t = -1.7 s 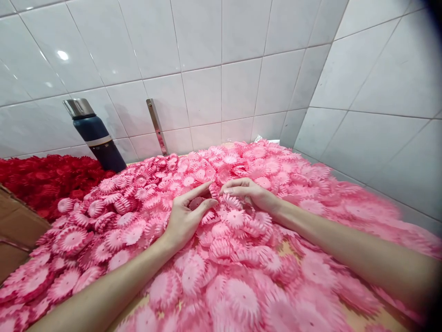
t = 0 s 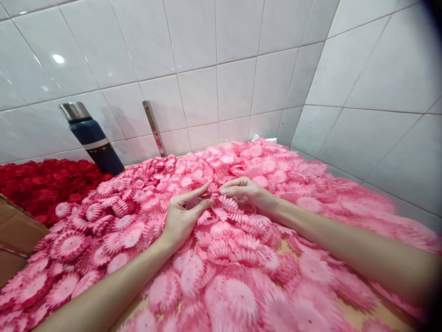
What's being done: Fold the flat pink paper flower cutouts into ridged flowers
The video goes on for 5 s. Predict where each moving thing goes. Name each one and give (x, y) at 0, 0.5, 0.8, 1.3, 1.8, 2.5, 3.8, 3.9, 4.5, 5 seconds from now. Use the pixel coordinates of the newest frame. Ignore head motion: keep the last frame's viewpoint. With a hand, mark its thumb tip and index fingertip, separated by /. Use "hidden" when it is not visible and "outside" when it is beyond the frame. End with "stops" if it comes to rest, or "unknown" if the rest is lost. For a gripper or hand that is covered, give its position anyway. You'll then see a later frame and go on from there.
pink paper flower cutout: (214, 192) (216, 192) (216, 192) (216, 192) (215, 194) (214, 192) (213, 200) (211, 201) (203, 208) hidden
left hand: (215, 202)/(209, 184) (215, 202)/(210, 184) (217, 203)/(211, 185) (217, 204)/(212, 185) (222, 207)/(216, 188) (219, 203)/(214, 186) (213, 201)/(215, 201) (210, 200)/(214, 201) (198, 191)/(201, 198) (213, 200)/(216, 202)
right hand: (221, 193)/(219, 198) (221, 193)/(222, 199) (222, 190)/(226, 197) (221, 191)/(221, 196) (220, 196)/(219, 200) (221, 194)/(218, 197) (216, 203)/(211, 201) (216, 203)/(210, 202) (225, 192)/(226, 197) (217, 201)/(212, 199)

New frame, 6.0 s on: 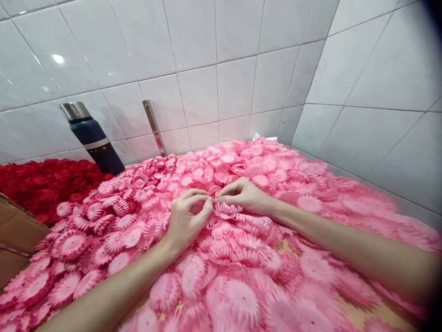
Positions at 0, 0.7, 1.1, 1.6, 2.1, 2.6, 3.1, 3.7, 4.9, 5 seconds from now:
left hand: (212, 200)/(217, 203) (207, 198)/(213, 195) (211, 201)/(214, 196) (205, 199)/(209, 199) (202, 198)/(206, 183) (204, 198)/(205, 197) (202, 196)/(206, 189) (201, 202)/(207, 204) (210, 196)/(211, 196) (210, 195)/(211, 197)
right hand: (217, 202)/(213, 202) (217, 198)/(218, 196) (220, 190)/(223, 187) (215, 197)/(221, 192) (212, 195)/(222, 191) (208, 197)/(214, 192) (207, 197)/(211, 190) (221, 174)/(231, 181) (217, 195)/(217, 191) (217, 198)/(218, 193)

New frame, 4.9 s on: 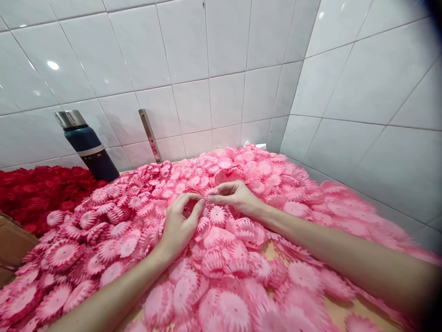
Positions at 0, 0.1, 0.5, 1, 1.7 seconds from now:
left hand: (204, 202)/(205, 202) (204, 201)/(205, 203) (203, 201)/(204, 203) (206, 204)/(209, 204) (184, 196)/(183, 179)
right hand: (210, 201)/(211, 197) (211, 204)/(212, 199) (209, 201)/(209, 201) (209, 204)/(222, 204) (210, 191)/(219, 207)

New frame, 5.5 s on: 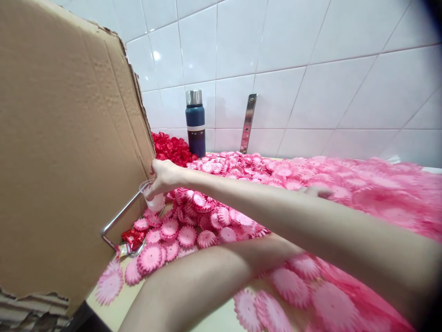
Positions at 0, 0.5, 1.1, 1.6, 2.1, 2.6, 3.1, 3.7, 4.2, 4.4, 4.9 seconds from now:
clear plastic cup: (153, 196) (159, 193) (166, 189) stops
pink paper flower cutout: hidden hidden hidden (338, 182) (357, 187) (355, 189) (334, 187) (338, 187) (355, 181) (360, 165) (372, 159)
right hand: (151, 206)/(151, 181) (163, 211)/(159, 176) (268, 171)/(272, 165) (358, 193)/(345, 178) (394, 195)/(358, 182) (393, 198)/(362, 184) (367, 182)/(373, 176) (361, 194)/(353, 181) (385, 177)/(375, 176) (397, 166)/(398, 165) (418, 158)/(401, 152)

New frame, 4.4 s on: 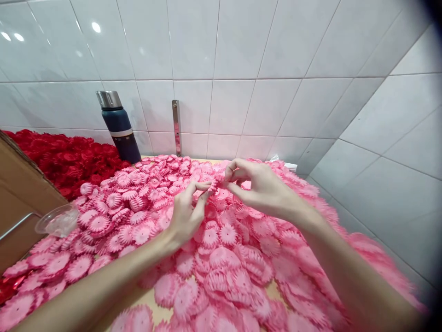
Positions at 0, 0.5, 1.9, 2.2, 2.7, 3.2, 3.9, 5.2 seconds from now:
pink paper flower cutout: (213, 186) (210, 185) (202, 222) (201, 222) (200, 209) (204, 215) (205, 216) (202, 213)
left hand: (209, 194)/(212, 194) (211, 190)/(206, 197) (200, 209)/(200, 218) (202, 210)/(204, 219) (198, 204)/(202, 206) (205, 215)/(204, 223) (208, 214)/(207, 222) (206, 215)/(209, 219)
right hand: (227, 188)/(226, 188) (230, 185)/(229, 178) (208, 225)/(200, 216) (204, 223)/(204, 220) (211, 203)/(203, 207) (220, 181)/(216, 187) (205, 214)/(206, 213) (203, 212)/(201, 205)

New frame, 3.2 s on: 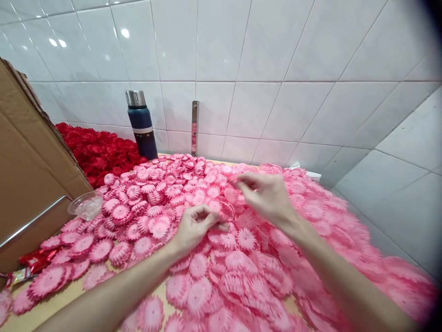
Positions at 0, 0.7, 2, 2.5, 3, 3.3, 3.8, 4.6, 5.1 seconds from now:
pink paper flower cutout: (221, 214) (222, 215) (219, 211) (225, 211) (222, 205) (223, 209) (223, 215) (225, 221) hidden
left hand: (222, 214)/(220, 222) (225, 213)/(223, 221) (223, 214)/(225, 218) (222, 213)/(224, 211) (225, 215)/(220, 214) (224, 212)/(222, 214) (222, 212)/(221, 218) (228, 218)/(226, 222) (225, 214)/(223, 220)
right hand: (240, 182)/(235, 188) (222, 212)/(223, 212) (221, 210)/(219, 203) (225, 215)/(225, 212) (227, 207)/(220, 212) (226, 206)/(223, 206) (227, 202)/(225, 207) (225, 220)/(226, 217) (261, 211)/(262, 209)

